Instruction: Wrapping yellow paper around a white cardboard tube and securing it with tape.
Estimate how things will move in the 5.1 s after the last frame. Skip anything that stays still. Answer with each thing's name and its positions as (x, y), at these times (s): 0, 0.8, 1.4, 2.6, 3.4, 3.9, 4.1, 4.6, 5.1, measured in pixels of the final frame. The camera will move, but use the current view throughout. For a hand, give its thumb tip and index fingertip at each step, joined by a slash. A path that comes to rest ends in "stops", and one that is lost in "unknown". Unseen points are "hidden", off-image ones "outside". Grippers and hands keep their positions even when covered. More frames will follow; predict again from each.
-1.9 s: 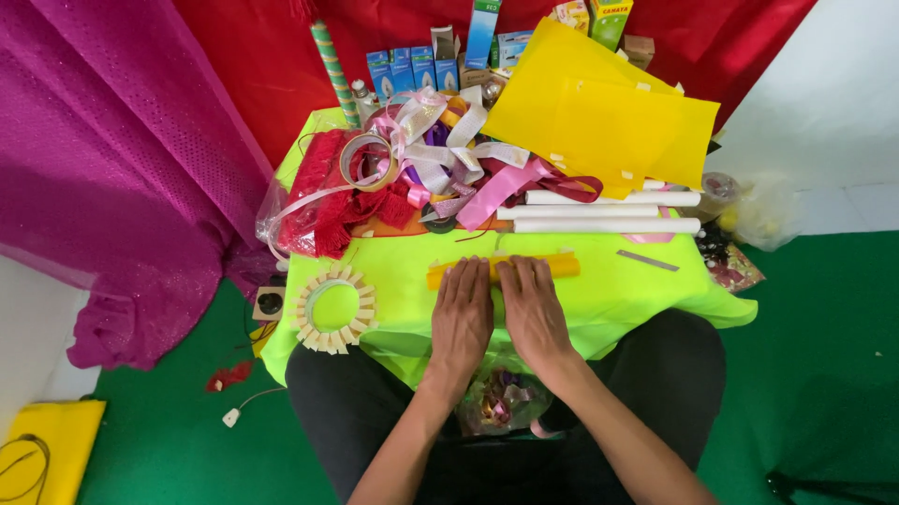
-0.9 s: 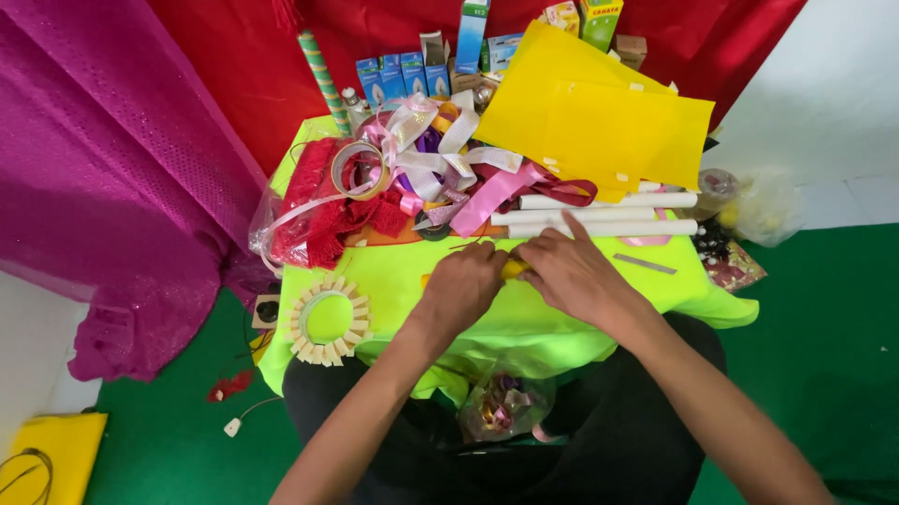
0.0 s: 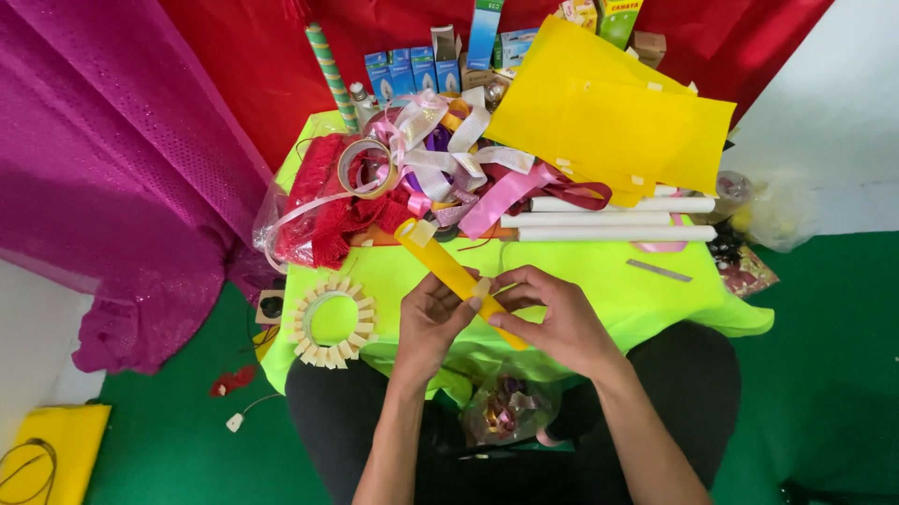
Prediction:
yellow paper-wrapped tube: (462, 285) (459, 288) (455, 286) (411, 267) (416, 275) (419, 273) (415, 267) (482, 282) (485, 333)
left hand: (479, 302)/(475, 273) (477, 302)/(474, 276) (478, 300)/(472, 274) (405, 242)/(406, 242) (409, 249)/(406, 253) (415, 247)/(411, 248) (413, 242)/(408, 242) (495, 294)/(490, 276) (499, 345)/(507, 292)
right hand: (495, 322)/(491, 284) (492, 322)/(494, 290) (485, 317)/(485, 308) (489, 329)/(485, 293) (497, 305)/(497, 302) (505, 295)/(506, 284) (490, 299)/(483, 287) (538, 265)/(532, 223) (550, 319)/(523, 291)

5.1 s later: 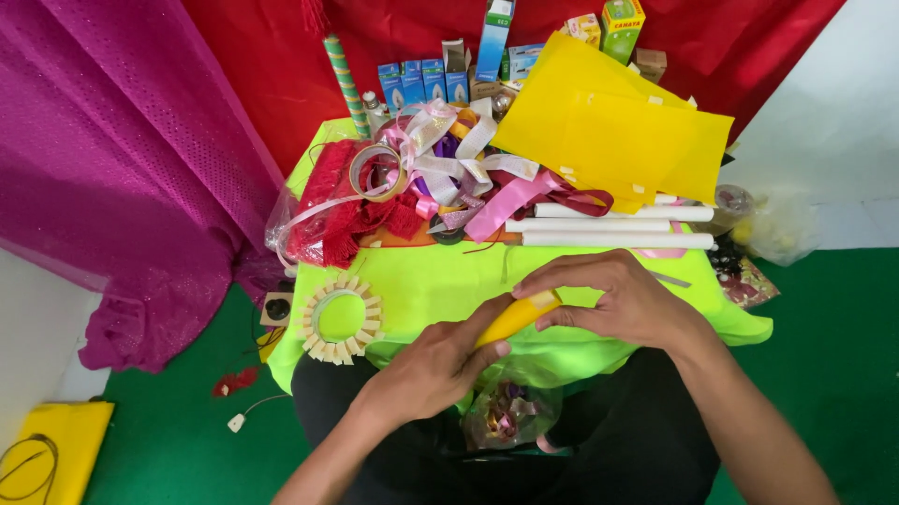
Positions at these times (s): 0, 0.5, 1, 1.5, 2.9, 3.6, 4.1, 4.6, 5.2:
yellow paper-wrapped tube: (487, 337) (472, 349) (476, 337) (495, 298) (495, 285) (508, 269) (448, 241) (456, 243) (482, 264)
left hand: (502, 348)/(509, 297) (491, 339)/(520, 313) (498, 326)/(520, 300) (511, 302)/(517, 260) (507, 265)/(519, 278) (505, 239)/(528, 231) (449, 217)/(456, 220) (446, 229)/(450, 219) (439, 263)/(436, 254)
right hand: (551, 325)/(525, 296) (537, 330)/(530, 313) (547, 294)/(535, 260) (544, 254)/(550, 263) (562, 252)/(558, 237) (517, 264)/(524, 240) (474, 315)/(482, 280) (521, 266)/(513, 260) (548, 253)/(543, 244)

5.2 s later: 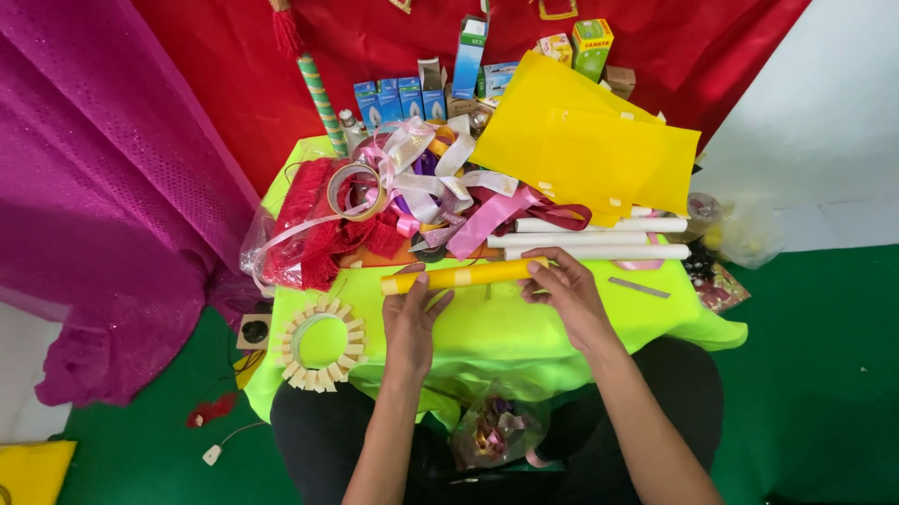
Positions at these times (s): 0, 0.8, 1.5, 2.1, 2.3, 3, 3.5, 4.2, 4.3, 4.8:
yellow paper-wrapped tube: (465, 276) (482, 278) stops
white satin ribbon: (454, 167) (454, 167) (459, 157) (534, 45) (509, 70) (484, 140) stops
wide pink ribbon: (486, 222) (486, 222) (486, 222) (486, 222) (486, 222) (486, 222) (486, 222) (489, 224) (487, 224) (529, 149)
left hand: (422, 277)/(419, 268) (447, 291)/(442, 276) (452, 292)/(444, 273) stops
right hand: (529, 264)/(524, 255) (541, 264)/(542, 251) (473, 153)/(470, 152) outside (556, 30)/outside (441, 187)/(422, 169) (465, 196)/(445, 187) (516, 224)/(511, 226) (513, 220)/(510, 221) (562, 131)/(545, 121)

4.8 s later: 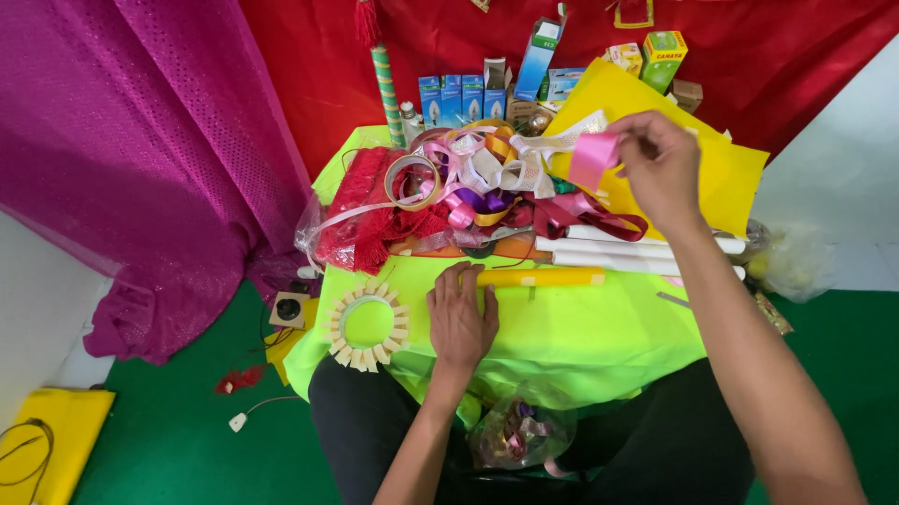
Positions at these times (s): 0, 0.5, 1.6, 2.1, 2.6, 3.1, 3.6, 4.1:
wide pink ribbon: (593, 159) (517, 255) stops
long curly pink ribbon: (461, 212) (461, 212) (567, 68) (635, 83) (696, 150) (602, 347) (612, 426) (634, 444)
left hand: (490, 289)/(483, 268) (490, 290)/(483, 268) (492, 293)/(473, 265) (497, 244)/(445, 210) (445, 157)/(450, 164) (548, 361)/(553, 366) (544, 459)/(524, 444) (482, 413)/(482, 408)
right hand: (627, 144)/(612, 132) (519, 196)/(509, 186) outside outside outside (741, 494)/(673, 349) (625, 443)/(626, 435) (665, 465)/(667, 463)

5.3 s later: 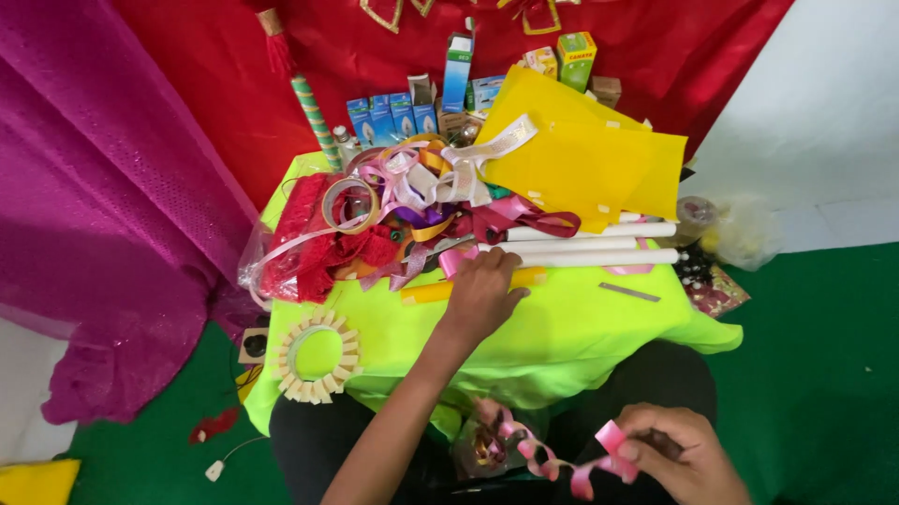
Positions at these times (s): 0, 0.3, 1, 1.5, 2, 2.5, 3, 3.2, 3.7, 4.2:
yellow paper-wrapped tube: (471, 286) (479, 282) (495, 333) (472, 349) (469, 356) (462, 358) (461, 363) (459, 362) stops
long curly pink ribbon: (559, 463) (564, 424) (549, 362) (545, 356) (537, 362) (534, 367) (548, 337) stops
left hand: (521, 291)/(515, 263) (522, 285)/(520, 258) (554, 331)/(554, 297) (533, 339)/(530, 298) (555, 343)/(527, 338) (552, 338)/(513, 346) (548, 344)/(510, 348) (546, 345)/(508, 353) (546, 339)/(505, 347) (547, 343)/(512, 339)
right hand: (617, 452)/(614, 450) (625, 412)/(615, 400) (583, 326)/(583, 315) (589, 332)/(586, 316) (559, 345)/(564, 324) (562, 350)/(563, 332) (560, 354)/(565, 338) (556, 354)/(563, 339) (551, 353)/(561, 341) (557, 346)/(557, 339)

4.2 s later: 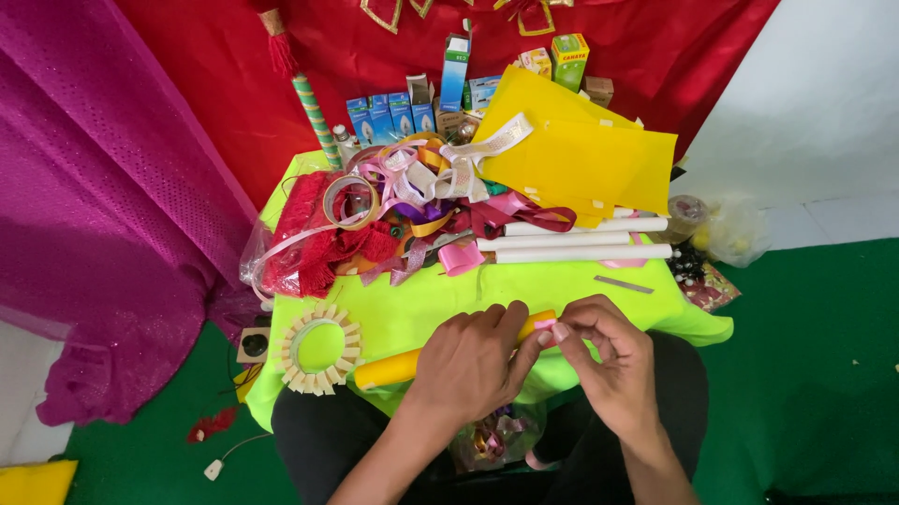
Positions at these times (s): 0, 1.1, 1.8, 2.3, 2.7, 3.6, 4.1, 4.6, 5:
yellow paper-wrapped tube: (455, 351) (453, 353) (423, 397) (429, 418) (430, 417) (447, 423) stops
long curly pink ribbon: (546, 328) (545, 331) (501, 370) (497, 386) hidden hidden (511, 392) stops
tape roll with cut tape tabs: (320, 348) (320, 348) (320, 348) (320, 348) (320, 348) (303, 334) (303, 304) (325, 319) (333, 322)
left hand: (546, 331)/(512, 328) (537, 342)/(509, 336) (495, 374)/(476, 378) (491, 386)/(476, 384) (487, 388)/(477, 382) (501, 399)/(487, 388) stops
right hand: (556, 335)/(556, 328) (551, 334)/(555, 330) (535, 326)/(531, 315) (360, 297)/(369, 295) (343, 307)/(339, 294) (317, 353)/(297, 348) (326, 287)/(324, 251) (355, 297)/(362, 285) (363, 293)/(372, 273)

